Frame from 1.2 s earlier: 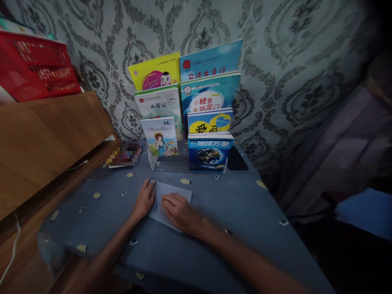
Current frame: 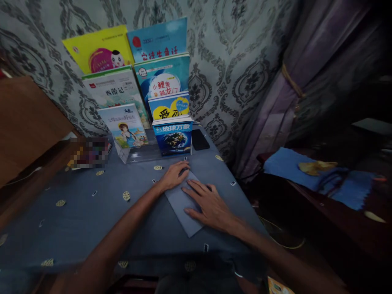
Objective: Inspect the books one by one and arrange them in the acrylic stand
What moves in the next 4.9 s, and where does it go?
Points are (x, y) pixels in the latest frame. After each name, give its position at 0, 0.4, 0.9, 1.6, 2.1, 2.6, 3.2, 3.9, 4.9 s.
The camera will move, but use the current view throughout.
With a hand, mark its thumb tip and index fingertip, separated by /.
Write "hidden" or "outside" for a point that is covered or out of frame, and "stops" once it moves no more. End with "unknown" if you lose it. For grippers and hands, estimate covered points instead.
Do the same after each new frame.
grey softcover notebook: (189, 201) (190, 200) (192, 193) (196, 193) stops
left hand: (189, 171)/(192, 171) (176, 180)/(177, 176) (184, 189)/(186, 178) (176, 183)/(181, 177) (177, 183)/(179, 180) (178, 183)/(181, 174) (202, 187)/(208, 180) (218, 219)/(229, 214) (168, 172)/(178, 172)
right hand: (185, 209)/(181, 190) (186, 205)/(186, 187) (193, 202)/(194, 185) (179, 181)/(170, 169) (183, 180)/(182, 167) (202, 170)/(194, 162) (202, 164)/(196, 158) (203, 165)/(195, 160) (182, 186)/(170, 185)

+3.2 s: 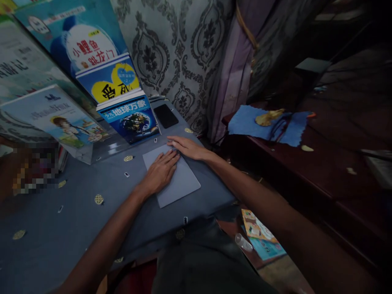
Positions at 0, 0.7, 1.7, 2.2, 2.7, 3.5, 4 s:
grey softcover notebook: (170, 173) (170, 173) (170, 173) (169, 171) (170, 172) (182, 196) (164, 172)
left hand: (175, 166)/(180, 156) (192, 192)/(201, 184) (139, 160)/(150, 157) (139, 161)/(150, 157) (140, 161)/(150, 157) (148, 182)/(158, 175) (157, 192)/(160, 199)
right hand: (171, 143)/(165, 137) (172, 144)/(165, 140) (156, 171)/(143, 173) (169, 210)/(147, 215) (190, 207)/(174, 200) (207, 222)/(192, 218) (171, 152)/(166, 145)

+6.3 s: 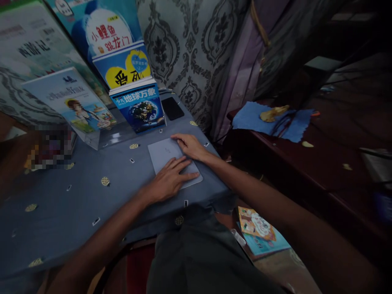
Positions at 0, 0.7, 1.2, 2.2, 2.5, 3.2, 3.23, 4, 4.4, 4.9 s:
grey softcover notebook: (173, 163) (173, 163) (173, 163) (173, 163) (173, 163) (172, 161) (172, 161) (154, 164) (153, 167) (152, 168)
left hand: (181, 179)/(198, 175) (185, 180)/(193, 172) (152, 160)/(154, 150) (150, 159)/(155, 150) (150, 159)/(153, 151) (157, 150)/(155, 150) (156, 150)/(154, 150) (146, 144)/(147, 141) (165, 157)/(158, 146) (166, 158)/(157, 146)
right hand: (178, 141)/(169, 137) (175, 146)/(167, 142) (168, 153)/(159, 152) (168, 163)/(162, 155) (171, 146)/(170, 138) (172, 142)/(176, 129) (172, 142)/(177, 128) (171, 141)/(169, 136) (176, 145)/(170, 143) (158, 141)/(148, 138)

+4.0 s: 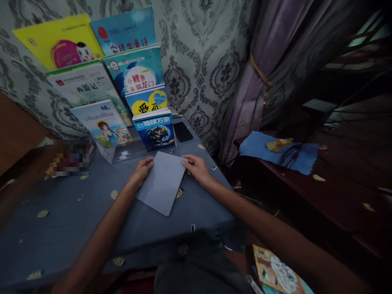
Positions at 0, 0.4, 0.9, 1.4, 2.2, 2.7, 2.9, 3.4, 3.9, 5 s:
grey softcover notebook: (162, 182) (161, 185) (160, 186) (160, 186) (161, 185) (162, 187) (160, 181) (148, 167) (151, 167) (157, 179)
left hand: (156, 162)/(157, 160) (173, 176)/(167, 165) (174, 178)/(166, 165) (174, 179)/(166, 165) (162, 174)/(161, 165) (152, 162)/(155, 161) (147, 157)/(151, 159) (123, 152)/(136, 154) (126, 161)/(135, 155) (149, 180)/(132, 158)
right hand: (180, 161)/(179, 157) (184, 166)/(179, 163) (167, 160)/(158, 157) (180, 170)/(168, 164) (176, 205)/(165, 200) (176, 189)/(172, 176) (175, 182)/(173, 167) (163, 163)/(162, 149) (165, 168)/(166, 156) (164, 179)/(167, 161)

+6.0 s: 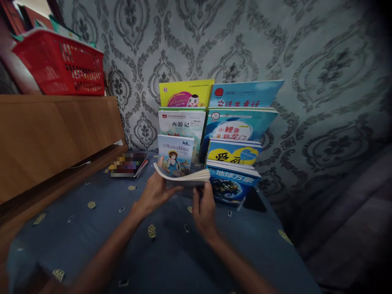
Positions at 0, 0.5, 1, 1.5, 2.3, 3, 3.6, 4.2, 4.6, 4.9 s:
grey softcover notebook: (183, 180) (175, 148) (175, 149) (175, 149) (175, 153) stops
left hand: (182, 186)/(168, 157) (176, 153)/(155, 129) (176, 155)/(157, 132) (175, 156)/(160, 140) (167, 155)/(159, 151) (164, 153)/(159, 152) (163, 158)/(163, 156) (162, 159)/(162, 155) (165, 160)/(162, 150) (165, 161)/(163, 151)
right hand: (195, 189)/(200, 172) (189, 159)/(196, 140) (189, 161)/(196, 142) (188, 163)/(196, 144) (188, 168)/(198, 149) (189, 170)/(194, 152) (187, 172)/(192, 155) (187, 172)/(191, 156) stops

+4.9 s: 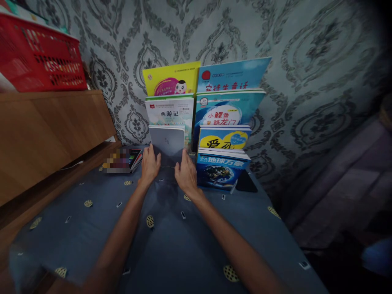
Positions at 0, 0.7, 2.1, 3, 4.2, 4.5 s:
left hand: (158, 153)/(155, 143) (163, 154)/(155, 143) (167, 159)/(166, 143) (167, 159)/(166, 144) (167, 163)/(166, 146) (166, 166)/(164, 149)
right hand: (178, 163)/(182, 148) (179, 163)/(183, 150) (177, 164)/(176, 151) (177, 164)/(176, 153) (177, 175)/(173, 165) (179, 197)/(171, 187)

